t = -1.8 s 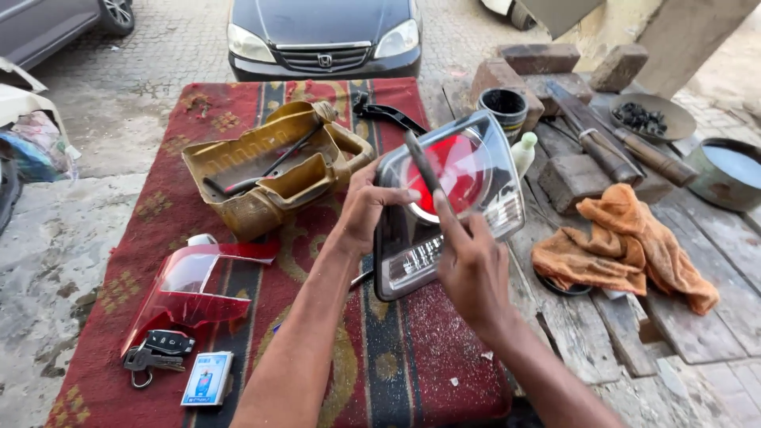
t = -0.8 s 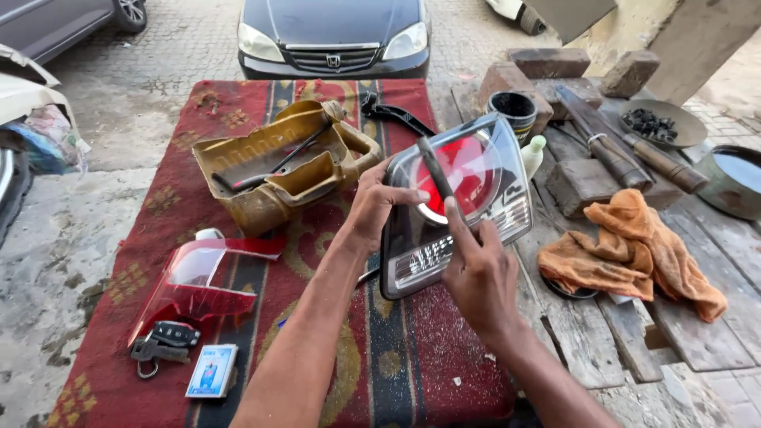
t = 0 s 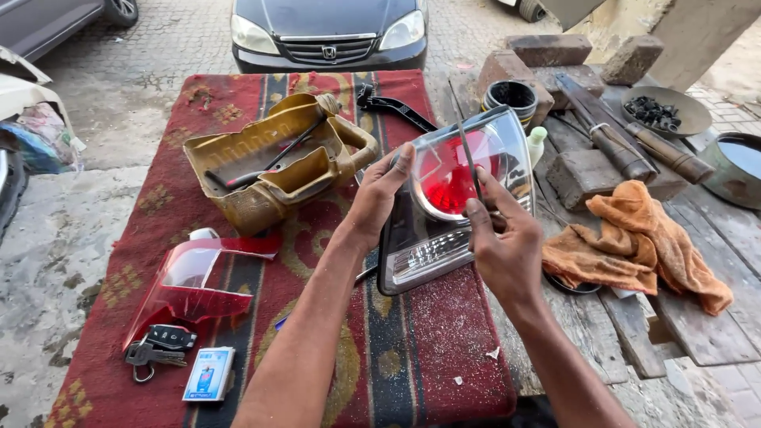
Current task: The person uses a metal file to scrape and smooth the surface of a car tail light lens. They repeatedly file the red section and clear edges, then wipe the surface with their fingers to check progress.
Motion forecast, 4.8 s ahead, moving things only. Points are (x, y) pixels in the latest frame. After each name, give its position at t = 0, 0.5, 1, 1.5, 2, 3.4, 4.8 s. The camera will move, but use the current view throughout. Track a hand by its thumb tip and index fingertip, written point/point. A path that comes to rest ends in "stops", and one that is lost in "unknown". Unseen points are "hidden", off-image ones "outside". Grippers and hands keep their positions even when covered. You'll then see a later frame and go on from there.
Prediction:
flat metal file: (468, 155) (464, 168) (438, 178) (470, 205) (442, 184) (438, 171) (445, 171)
left hand: (414, 156)/(418, 156) (404, 140)/(428, 142) (403, 137)/(426, 135) (396, 143)/(405, 145) (385, 142)/(415, 148) (396, 146)/(436, 190) (417, 149)/(419, 200)
right hand: (469, 207)/(477, 171) (476, 205)/(473, 169) (461, 222)/(454, 186) (492, 244)/(479, 202) (457, 222)/(455, 190) (463, 218)/(449, 184) (472, 230)/(459, 191)

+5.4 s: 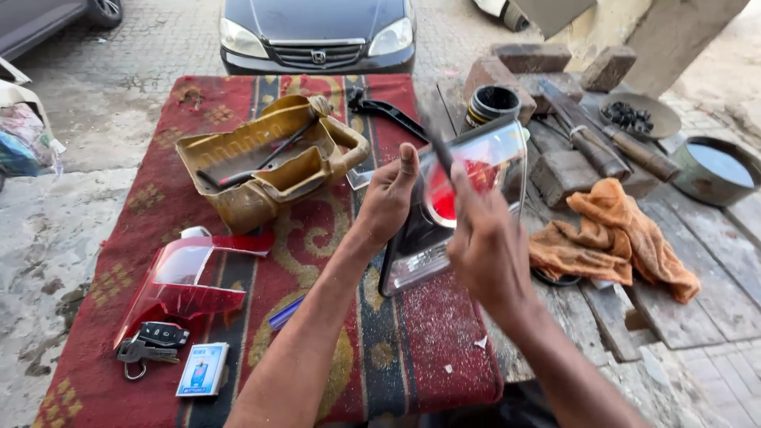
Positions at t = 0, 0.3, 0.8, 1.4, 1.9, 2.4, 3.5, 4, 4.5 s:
car tail light with round red lens: (452, 206) (451, 207) (453, 206) (453, 205) (453, 204) (453, 207) (451, 203) (438, 205) (436, 202)
flat metal file: (444, 158) (441, 152) (440, 152) (434, 166) (429, 165) (439, 162) (429, 172) (465, 129) (443, 315)
left hand: (407, 148)/(411, 197) (408, 144)/(412, 197) (407, 146)/(411, 198) (404, 149)/(416, 199) (398, 148)/(412, 199) (396, 145)/(416, 195) (396, 148)/(405, 198) (381, 146)/(397, 190) (353, 137)/(386, 142)
right hand: (464, 212)/(453, 174) (460, 209)/(449, 172) (462, 202)/(447, 169) (459, 220)/(445, 181) (452, 226)/(440, 181) (458, 223)/(448, 181) (450, 221)/(438, 181) (472, 181)/(472, 142) (458, 317)/(446, 277)

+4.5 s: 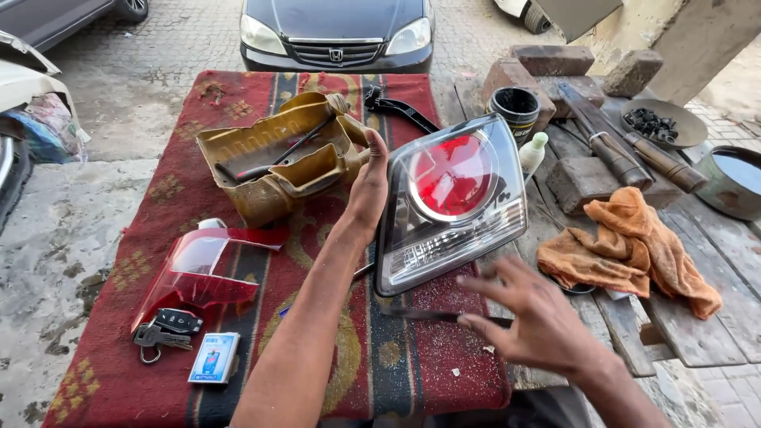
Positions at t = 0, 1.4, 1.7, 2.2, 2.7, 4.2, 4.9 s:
car tail light with round red lens: (451, 203) (456, 203) (457, 202) (456, 199) (458, 201) (468, 199) (472, 203)
left hand: (371, 134)/(403, 141) (396, 141)/(410, 180) (394, 138)/(401, 184) (391, 125)/(410, 174) (398, 140)/(397, 181) (412, 131)/(430, 175) (419, 126)/(447, 168)
right hand: (467, 319)/(457, 278) (424, 217)/(459, 147) (416, 261)/(431, 197) (418, 254)/(409, 221) (487, 186)/(522, 148) (397, 228)/(417, 166) (381, 247)/(396, 187)

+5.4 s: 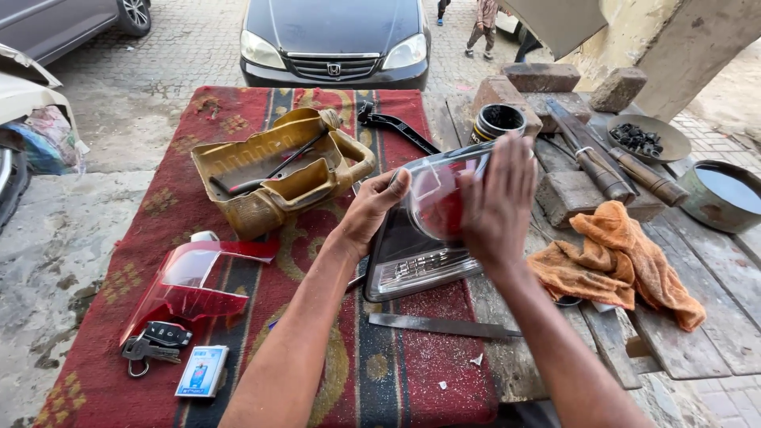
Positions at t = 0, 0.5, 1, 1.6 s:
car tail light with round red lens: (436, 221) (440, 208) (445, 201) (465, 189)
left hand: (405, 173)/(409, 188) (398, 174)/(401, 172) (456, 159)/(434, 112) (394, 147)/(382, 124)
right hand: (453, 184)/(484, 141) (505, 173)/(533, 152) (474, 216)/(478, 208) (517, 205)/(514, 192)

